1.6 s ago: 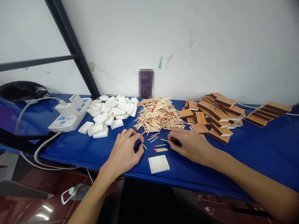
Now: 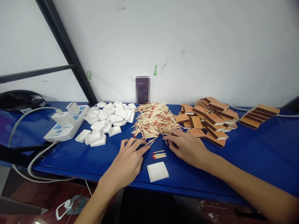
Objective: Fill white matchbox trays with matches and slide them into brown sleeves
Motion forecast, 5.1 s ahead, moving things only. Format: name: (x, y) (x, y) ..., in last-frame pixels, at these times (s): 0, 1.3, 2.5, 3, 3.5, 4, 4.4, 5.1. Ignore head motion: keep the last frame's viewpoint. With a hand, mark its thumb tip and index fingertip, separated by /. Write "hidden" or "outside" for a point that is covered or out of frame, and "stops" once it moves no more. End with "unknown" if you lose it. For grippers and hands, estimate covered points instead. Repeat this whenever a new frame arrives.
left hand: (139, 153)/(152, 147) (140, 154)/(157, 149) (140, 154)/(152, 153) (141, 156)/(156, 145) (141, 152)/(154, 137) (140, 149)/(149, 141) (143, 152)/(153, 148) (144, 155)/(151, 156)
right hand: (169, 140)/(163, 141) (160, 141)/(159, 142) (162, 145)/(163, 148) (169, 145)/(171, 149) (150, 146)/(155, 148) (158, 153)/(160, 155) (161, 150)/(160, 153) (156, 149)/(158, 150)

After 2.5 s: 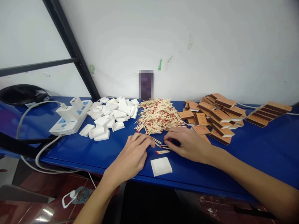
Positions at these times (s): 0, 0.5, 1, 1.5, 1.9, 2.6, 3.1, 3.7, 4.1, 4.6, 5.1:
left hand: (143, 149)/(155, 148) (144, 151)/(160, 141) (144, 147)/(158, 133) (143, 144)/(152, 137) (146, 147)/(157, 143) (147, 150)/(154, 151) (153, 160)/(156, 154) (156, 173)/(154, 160) (149, 156)/(153, 150) (144, 142)/(149, 139) (147, 144)/(150, 140)
right hand: (166, 141)/(166, 144) (173, 141)/(174, 145) (153, 142)/(158, 144) (162, 148)/(163, 150) (165, 146)/(163, 149) (160, 145)/(161, 146) (160, 146)/(162, 146) (161, 150)/(161, 147) (161, 148)/(161, 146) (166, 139)/(160, 137) (163, 139)/(155, 137)

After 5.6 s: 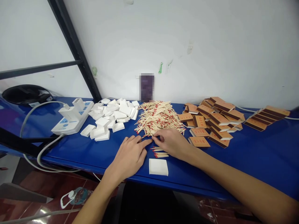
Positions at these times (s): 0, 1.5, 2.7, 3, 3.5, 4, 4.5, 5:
small bunch of red-tipped matches: (161, 153) (160, 150) (162, 148) (165, 149) (157, 161) (158, 164) (160, 164) (158, 162)
left hand: (143, 147)/(152, 141) (145, 151)/(153, 149) (158, 175)/(152, 159) (159, 172)/(150, 158) (162, 174)/(151, 158) (158, 173)/(159, 164) (157, 170)/(157, 171) (155, 169)/(162, 166)
right hand: (154, 137)/(155, 141) (159, 150)/(159, 151) (164, 151)/(165, 151) (167, 153)/(166, 153) (159, 163)/(161, 165) (168, 147)/(162, 149) (169, 153)/(167, 160) (165, 151)/(167, 150)

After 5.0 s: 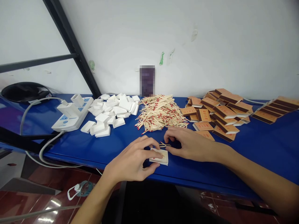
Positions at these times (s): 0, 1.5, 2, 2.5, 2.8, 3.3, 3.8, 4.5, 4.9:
few red-tipped matches: hidden hidden hidden hidden hidden (147, 127) (159, 142) (162, 142) (162, 143)
left hand: (156, 164)/(164, 161) (162, 167)/(160, 151) (160, 160)/(158, 146) (141, 141)/(139, 148) (142, 140)/(140, 147) (142, 137)/(141, 144) (149, 143)/(154, 142) stops
right hand: (167, 147)/(169, 145) (159, 156)/(166, 154) (161, 144)/(166, 145) (147, 131)/(144, 128) (146, 129)/(148, 130) (149, 124)/(147, 127) (162, 140)/(161, 143) (169, 144)/(165, 141) (169, 144)/(168, 147)

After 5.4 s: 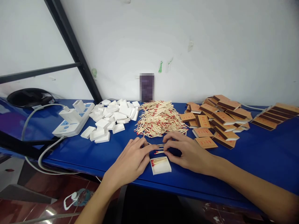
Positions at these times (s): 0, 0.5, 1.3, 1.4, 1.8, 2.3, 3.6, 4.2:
left hand: (148, 153)/(160, 148) (146, 149)/(152, 145) (162, 181)/(156, 163) (162, 174)/(157, 160) (146, 149)/(153, 151) (143, 153)/(150, 157) (141, 146)/(149, 142) (140, 148)/(150, 138)
right hand: (167, 150)/(166, 153) (166, 149)/(163, 150) (166, 150)/(166, 153) (167, 151)/(165, 154) (166, 151)/(165, 155) (166, 152)/(164, 151) (165, 149)/(156, 146) (156, 153)/(149, 146)

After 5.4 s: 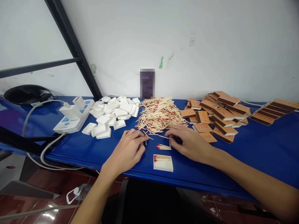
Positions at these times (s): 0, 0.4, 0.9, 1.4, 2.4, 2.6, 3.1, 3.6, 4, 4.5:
left hand: (144, 142)/(151, 141) (144, 144)/(154, 141) (142, 143)/(152, 139) (143, 143)/(153, 139) (145, 146)/(156, 137) (145, 145)/(155, 137) (145, 145)/(155, 137) (145, 145)/(154, 137) (145, 145)/(154, 135) (145, 145)/(153, 138)
right hand: (171, 137)/(167, 139) (170, 136)/(166, 138) (167, 138)/(162, 140) (165, 143)/(157, 140) (167, 143)/(158, 142) (167, 144)/(158, 143) (169, 146)/(159, 143) (170, 143)/(163, 143) (169, 144)/(161, 143) (169, 145)/(161, 145)

